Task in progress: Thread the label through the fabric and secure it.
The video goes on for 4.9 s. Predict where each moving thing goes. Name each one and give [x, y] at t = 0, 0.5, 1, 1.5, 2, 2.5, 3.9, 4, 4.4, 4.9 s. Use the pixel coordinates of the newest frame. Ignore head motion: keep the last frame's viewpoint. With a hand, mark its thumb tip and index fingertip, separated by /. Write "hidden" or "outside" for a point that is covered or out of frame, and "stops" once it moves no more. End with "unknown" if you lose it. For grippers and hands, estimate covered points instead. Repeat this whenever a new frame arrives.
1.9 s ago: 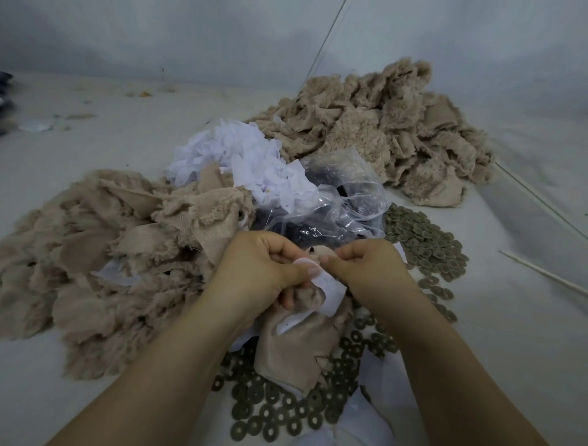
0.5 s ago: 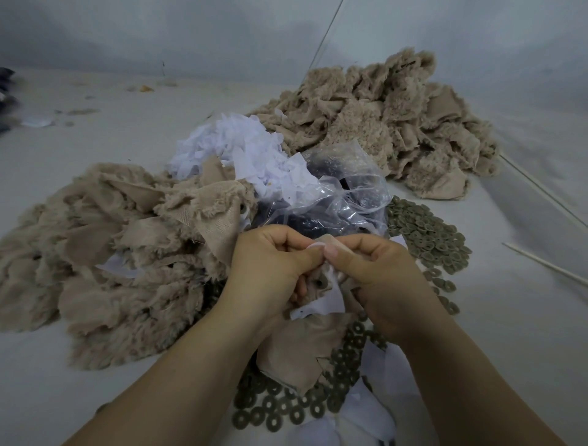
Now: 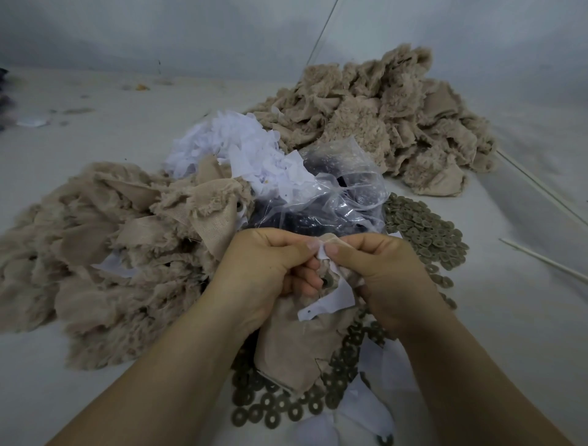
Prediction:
left hand: [319, 246]/[324, 253] [315, 240]/[315, 258] [322, 248]/[319, 255] [315, 247]/[315, 258] [313, 252]/[313, 253] [311, 259]/[319, 261] [308, 259]/[313, 249] [306, 261]/[312, 248] [309, 261]/[311, 259] [311, 258]/[307, 262]
right hand: [328, 249]/[324, 252] [325, 245]/[324, 252] [325, 243]/[325, 253] [326, 243]/[327, 251] [324, 248]/[326, 259] [331, 258]/[333, 257] [367, 296]/[366, 292] [364, 273]/[363, 271] [321, 243]/[314, 242] [317, 244]/[306, 242]

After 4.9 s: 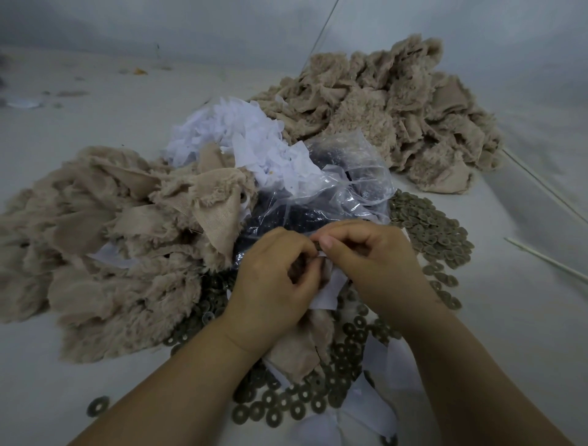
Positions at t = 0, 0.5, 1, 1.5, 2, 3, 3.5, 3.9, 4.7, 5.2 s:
tan plush fabric piece: [305, 336] [303, 331] [309, 332] [310, 331] [314, 329] [309, 326] [312, 325] [307, 323] [328, 287] [329, 289]
white fabric label: [332, 285] [319, 269] [322, 271] [326, 273] [329, 270] [325, 266] [329, 271] [326, 264] [338, 232] [339, 230]
small olive washer: [320, 250] [318, 245] [315, 240] [315, 244] hidden hidden hidden [319, 240] [326, 222] [319, 227]
left hand: [316, 252]/[312, 257] [309, 244]/[320, 228] [317, 246]/[324, 241] [323, 252]/[324, 250] [321, 245]/[329, 240] [313, 240]/[310, 249] [317, 248]/[316, 254] [316, 240]/[316, 249] [319, 235]/[302, 245] [321, 251]/[314, 255]
right hand: [324, 238]/[312, 236] [318, 246]/[308, 220] [322, 247]/[312, 237] [325, 244]/[319, 243] [325, 242]/[320, 230] [324, 242]/[324, 236] [327, 246]/[326, 238] [322, 242]/[326, 235] [346, 232]/[314, 228] [328, 239]/[316, 237]

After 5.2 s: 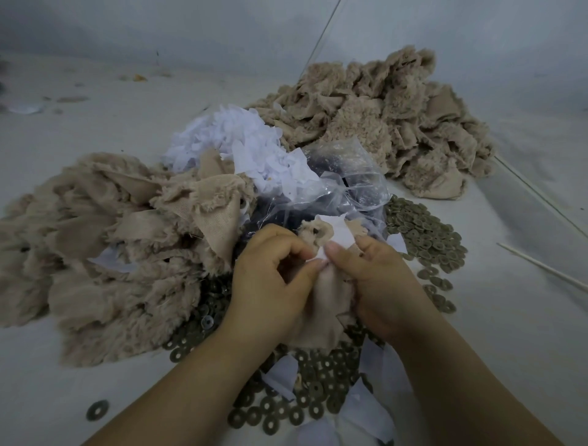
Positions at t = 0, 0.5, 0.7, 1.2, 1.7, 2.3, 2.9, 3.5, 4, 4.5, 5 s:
tan plush fabric piece: [326, 292] [325, 282] [329, 289] [324, 293] [326, 296] [328, 298] [324, 293] [323, 291] [272, 271] [257, 292] [263, 282]
white fabric label: [336, 235] [345, 227] [338, 226] [336, 237] [335, 234] [329, 240] [334, 235] [330, 237] [276, 221] [264, 243] [263, 233]
left hand: [319, 255]/[312, 259] [296, 242]/[302, 258] [328, 245]/[315, 255] [302, 235]/[305, 255] [328, 249]/[313, 260] [330, 260]/[317, 246] [325, 249]/[312, 259] [320, 250]/[311, 246] [257, 226]/[252, 234] [242, 251]/[235, 256] [248, 240]/[240, 247]
right hand: [326, 244]/[314, 242] [341, 232]/[321, 229] [337, 231]/[316, 239] [321, 247]/[304, 249] [326, 237]/[307, 250] [329, 232]/[304, 247] [326, 236]/[308, 247] [328, 239]/[307, 241] [335, 266]/[337, 276] [338, 275]/[323, 268] [310, 232]/[305, 221]

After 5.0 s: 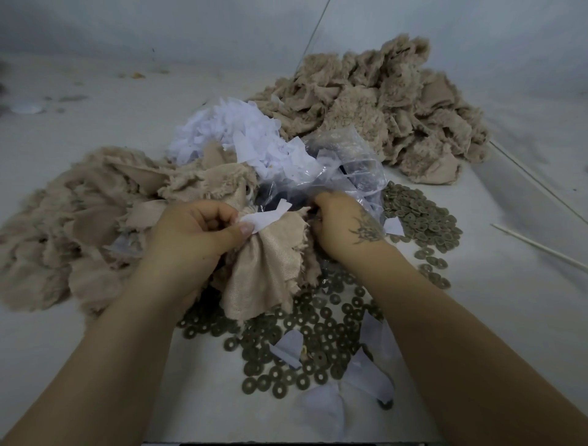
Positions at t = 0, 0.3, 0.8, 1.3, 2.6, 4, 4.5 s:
tan plush fabric piece: [268, 262] [276, 267] [305, 271] [319, 269] [329, 266] [322, 267] [325, 272]
white fabric label: [266, 217] [280, 221] [309, 222] [330, 221] [327, 214] [333, 215] [335, 219]
left hand: [253, 223]/[246, 231] [263, 228]/[258, 234] [298, 232]/[296, 234] [321, 227]/[315, 222] [320, 231]/[312, 234] [310, 229]/[307, 240] [301, 229]/[317, 219]
right hand: [311, 218]/[306, 208] [310, 214]/[299, 218] [328, 238]/[323, 235] [330, 267]/[314, 258] [324, 234]/[327, 231] [326, 222]/[319, 225] [321, 223]/[339, 206]

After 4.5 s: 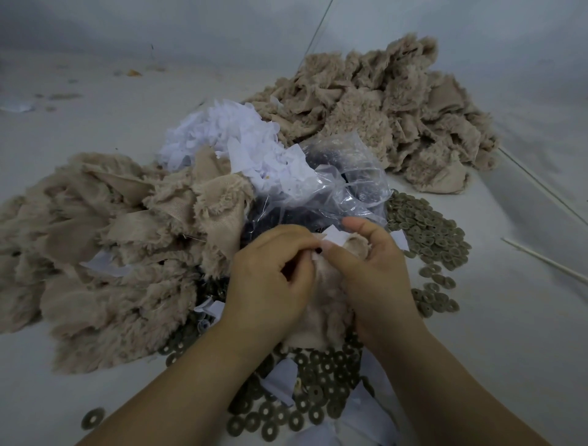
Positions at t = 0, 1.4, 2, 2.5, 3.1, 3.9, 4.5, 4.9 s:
tan plush fabric piece: [323, 294] [318, 301] [320, 305] [319, 309] [317, 314] [312, 312] [313, 314] [328, 277]
white fabric label: [334, 236] [324, 254] [328, 258] [329, 261] [320, 261] [307, 262] [316, 250] [323, 242]
small olive washer: hidden hidden hidden hidden [314, 249] [307, 258] [315, 246] [322, 237]
left hand: [298, 246]/[315, 236] [310, 265]/[318, 260] [317, 273]/[323, 266] [321, 279]/[325, 272] [317, 268]/[316, 259] [305, 259]/[302, 246] [305, 256]/[295, 261] [300, 236]/[306, 220]
right hand: [319, 240]/[339, 221] [392, 266]/[399, 266] [407, 284]/[405, 281] [388, 312]/[377, 303] [315, 248]/[315, 241] [310, 274]/[308, 250] [315, 258]/[307, 249] [305, 267]/[309, 221]

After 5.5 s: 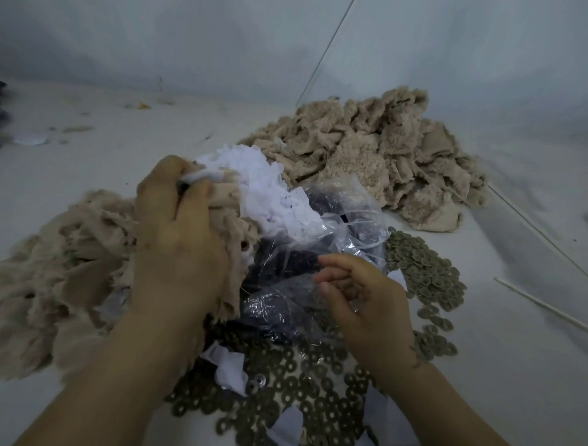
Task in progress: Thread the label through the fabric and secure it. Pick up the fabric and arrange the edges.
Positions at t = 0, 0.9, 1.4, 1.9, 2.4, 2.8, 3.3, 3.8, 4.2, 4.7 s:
tan plush fabric piece: [225, 225] [170, 217] stops
tan furry fabric piece: [358, 161] [357, 164] [403, 198] [366, 254] [332, 283] [321, 298] [329, 332] [343, 312] [322, 306] [311, 312]
left hand: [197, 204]/[197, 192] [323, 286]/[321, 252] [339, 279]/[336, 228] [336, 244]/[346, 248] [318, 251]/[341, 256] [310, 260]/[329, 268] [326, 282]/[327, 263] [353, 284]/[306, 320] [318, 292]/[305, 309] [320, 278]/[295, 301]
right hand: [324, 279]/[321, 256] [371, 213]/[362, 195] [418, 180]/[429, 177] [352, 243]/[376, 204] [389, 240]/[387, 216] [350, 248]/[337, 255] [340, 277]/[325, 294] [347, 263]/[312, 263] [333, 286]/[302, 277] [339, 274]/[313, 277]

